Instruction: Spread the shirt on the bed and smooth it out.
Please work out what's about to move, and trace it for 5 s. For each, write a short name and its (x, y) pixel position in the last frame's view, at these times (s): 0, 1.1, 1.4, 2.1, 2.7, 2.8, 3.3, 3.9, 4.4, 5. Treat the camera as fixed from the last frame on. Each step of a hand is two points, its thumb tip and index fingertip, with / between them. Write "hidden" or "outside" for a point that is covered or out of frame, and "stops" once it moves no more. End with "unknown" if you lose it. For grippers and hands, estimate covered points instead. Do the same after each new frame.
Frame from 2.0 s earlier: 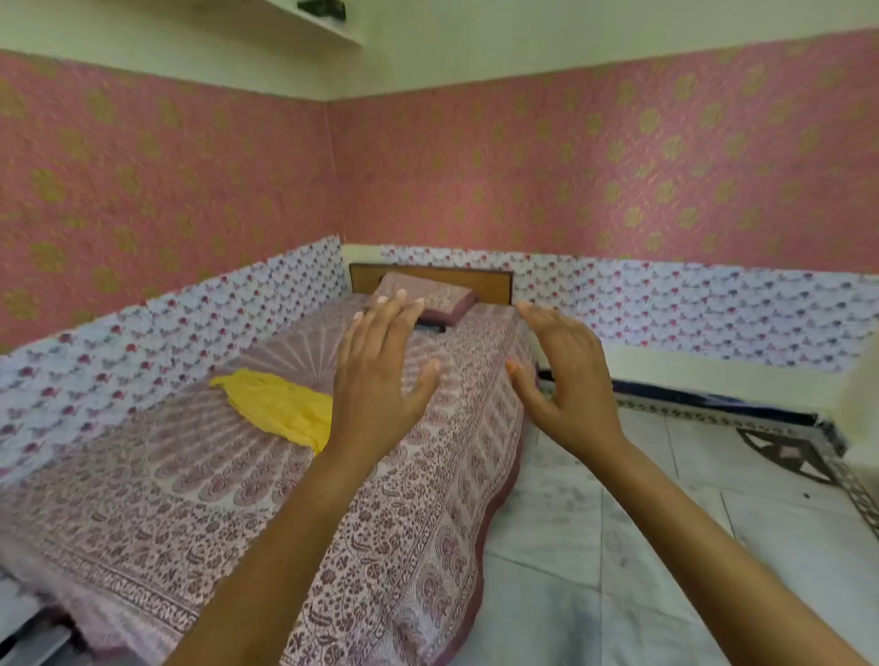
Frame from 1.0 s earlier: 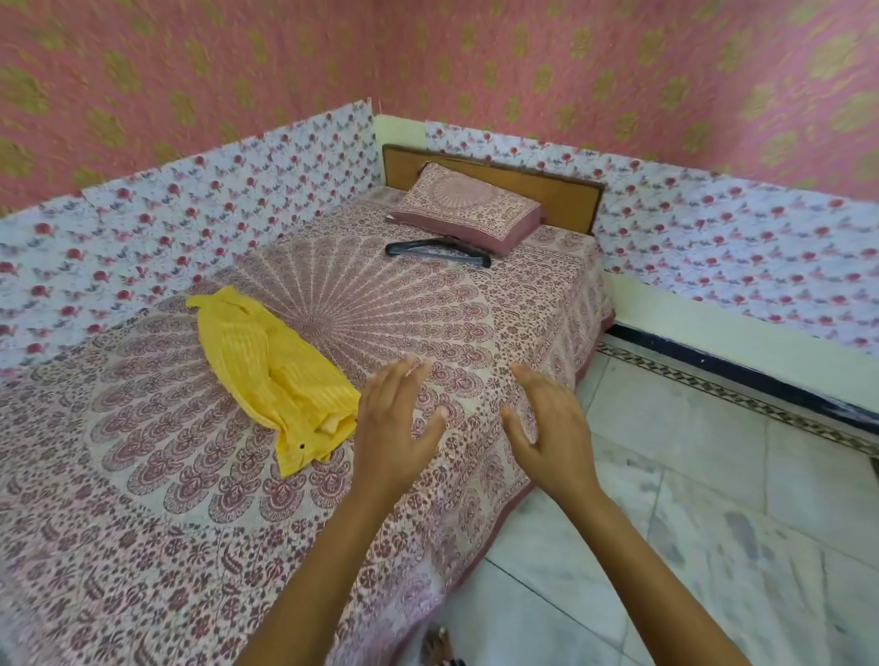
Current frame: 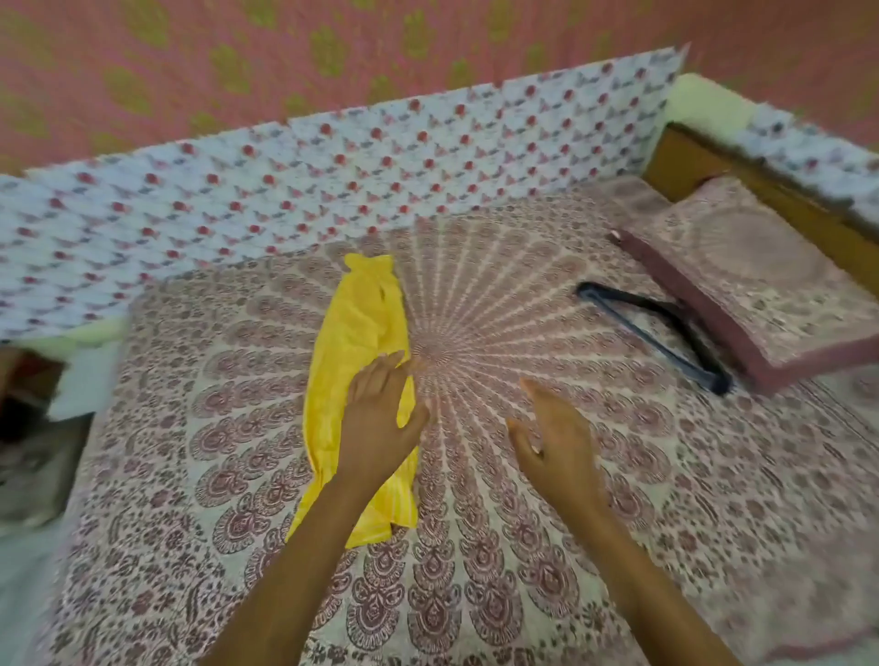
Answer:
yellow striped shirt: (343, 378) (343, 378) (367, 380) (377, 363) (383, 359) (384, 357) (366, 310) (400, 363) (484, 419) (408, 345)
left hand: (425, 398)/(417, 363) (334, 325)/(325, 319) (342, 315)/(336, 314) (350, 292)/(353, 290) (365, 283)/(364, 282) (363, 278)/(361, 276) (336, 207)/(327, 214) (236, 67)/(206, 52) outside (355, 190)/(351, 191)
right hand: (508, 414)/(519, 378) (382, 330)/(383, 317) (378, 322)/(378, 310) (423, 283)/(425, 282) (428, 288)/(431, 277) (427, 297)/(429, 282) (449, 214)/(443, 215) (550, 39)/(548, 63) outside (509, 183)/(509, 192)

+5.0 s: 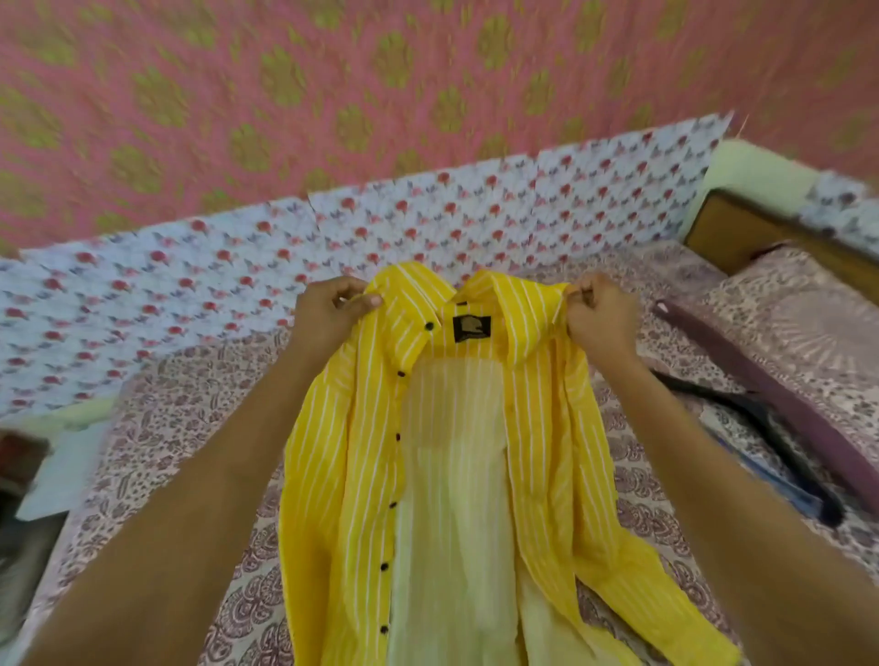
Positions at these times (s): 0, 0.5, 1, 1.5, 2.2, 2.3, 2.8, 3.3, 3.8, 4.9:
yellow striped shirt: (456, 549) (452, 445) (455, 478) (458, 487) (468, 485) (469, 487) (432, 502) (382, 523) (403, 512) (457, 498)
left hand: (377, 293)/(372, 292) (398, 296)/(395, 290) (399, 382)/(399, 374) (344, 461)/(333, 462) (307, 547)/(280, 527) (298, 582)/(263, 566) (253, 613)/(257, 605) (169, 641)/(179, 634) outside (349, 630)/(353, 625)
right hand: (581, 283)/(582, 296) (513, 291)/(512, 291) (459, 390)/(461, 376) (405, 471)/(414, 477) (410, 537)/(430, 505) (387, 568)/(398, 542) (292, 636)/(293, 645) (208, 622)/(209, 607) (266, 631)/(260, 626) (437, 622)/(433, 627)

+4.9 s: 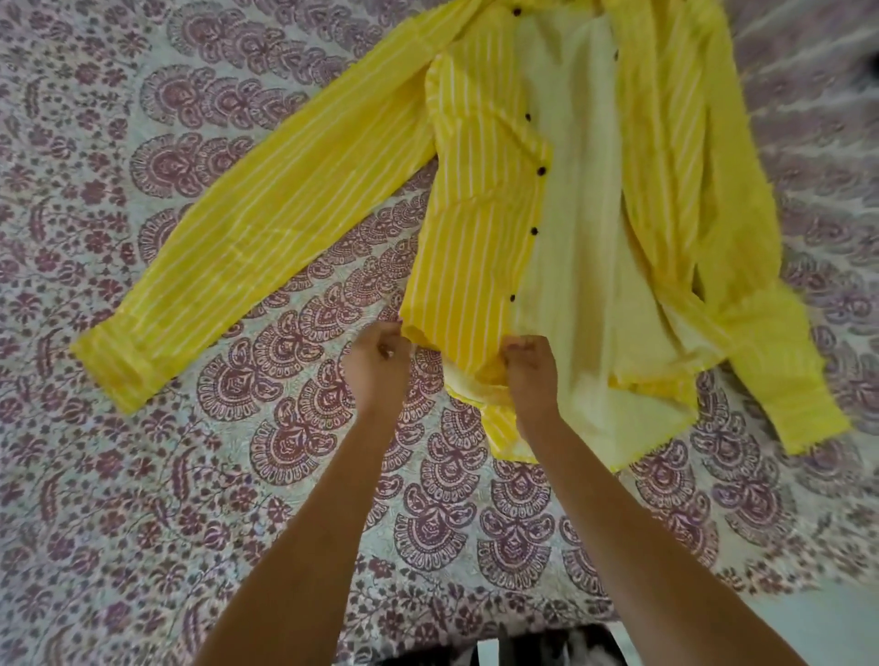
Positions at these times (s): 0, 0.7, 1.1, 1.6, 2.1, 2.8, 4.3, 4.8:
yellow striped shirt: (570, 199) (561, 209) (569, 209) (595, 206) (593, 205) (528, 222) (549, 218) (554, 204)
left hand: (398, 334)/(403, 330) (406, 366)/(407, 357) (377, 347)/(380, 345) (496, 346)/(464, 302) (380, 345)/(378, 315) (312, 406)/(303, 368) (323, 319)/(340, 313) (384, 185)/(392, 182)
right hand: (509, 344)/(507, 348) (488, 350)/(488, 352) (563, 364)/(549, 332) (662, 328)/(697, 306) (643, 341)/(692, 323) (447, 378)/(460, 393) (522, 338)/(524, 334) (489, 172)/(475, 205)

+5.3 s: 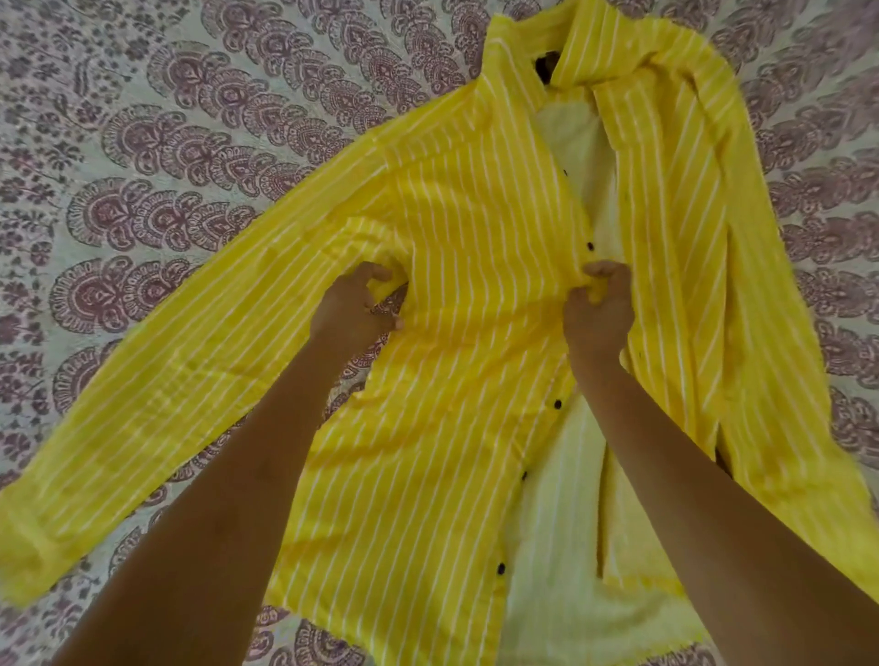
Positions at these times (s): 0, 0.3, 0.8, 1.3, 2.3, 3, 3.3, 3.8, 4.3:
yellow striped shirt: (549, 343) (545, 344) (555, 335) (549, 324) (554, 351) (548, 412) (543, 400) (555, 396) (577, 386)
left hand: (404, 326)/(388, 279) (359, 202)/(361, 186) (397, 146)/(389, 140) (338, 85)/(354, 79) (329, 515)/(305, 481) outside/(282, 659) outside (356, 614)/(333, 568) (659, 594)/(663, 523)
right hand: (585, 293)/(595, 270) (560, 241)/(565, 234) (519, 113)/(522, 118) (516, 132)/(530, 77) (481, 490)/(536, 455) outside/(488, 658) outside (637, 654)/(633, 650) (701, 617)/(722, 564)

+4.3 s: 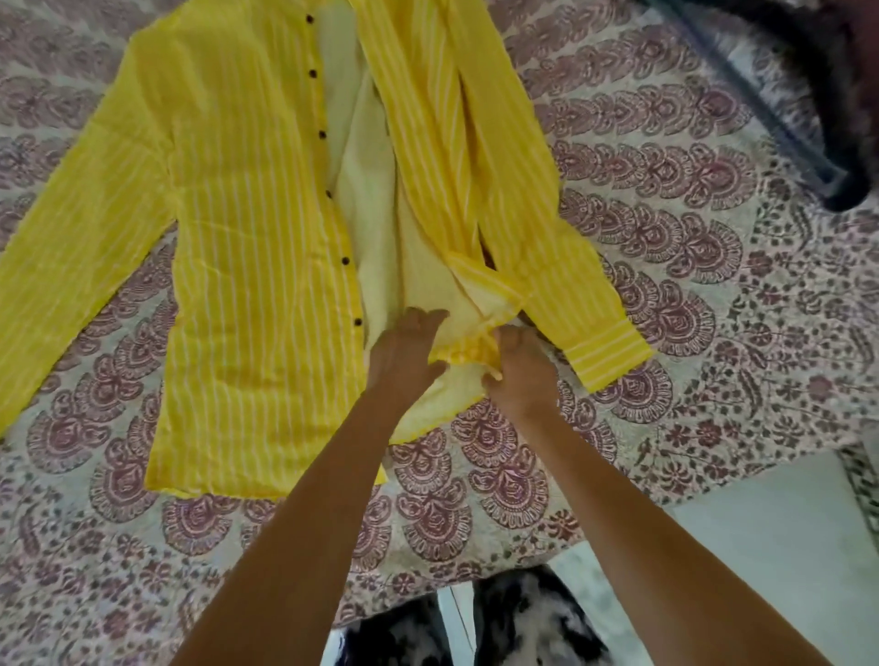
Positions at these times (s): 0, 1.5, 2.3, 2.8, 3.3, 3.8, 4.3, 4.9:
yellow striped shirt: (350, 213) (344, 216) (325, 231) (328, 227) (316, 228) (356, 257) (356, 257) (356, 220)
left hand: (446, 358)/(442, 307) (344, 437)/(352, 427) (517, 282)/(498, 265) (563, 268)/(559, 249) (533, 255)/(536, 248) (391, 161)/(398, 153) (309, 15)/(321, 15) outside
right hand: (486, 372)/(499, 333) (543, 397)/(532, 375) (611, 340)/(650, 343) (826, 299)/(827, 305) (796, 304)/(804, 313) (618, 191)/(649, 181) (476, 37)/(481, 20) outside

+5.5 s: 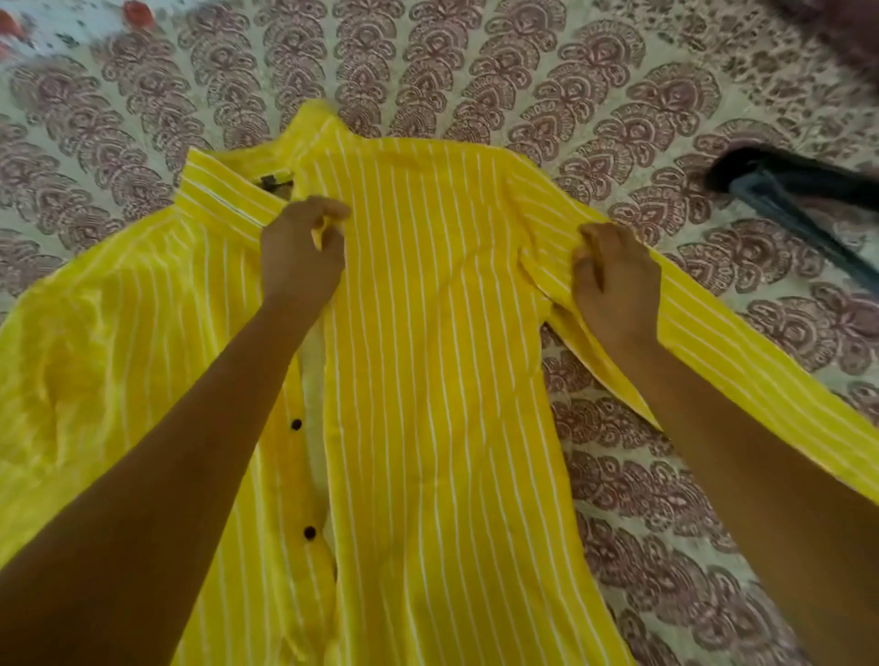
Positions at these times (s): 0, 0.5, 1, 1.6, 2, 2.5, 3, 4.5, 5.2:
yellow striped shirt: (350, 508) (356, 546) (366, 510) (371, 500) (366, 508) (354, 520) (339, 530) (335, 597) (344, 593)
left hand: (333, 232)/(345, 212) (350, 374)/(337, 336) (317, 334)/(312, 326) (301, 262)/(285, 265) (266, 325)/(263, 335) (324, 441)/(318, 450) (359, 568)/(362, 558) outside outside
right hand: (583, 249)/(584, 232) (688, 389)/(689, 371) (434, 356)/(431, 329) (365, 284)/(355, 238) (376, 391)/(385, 341) (436, 532)/(462, 460) (594, 609)/(605, 570) outside outside

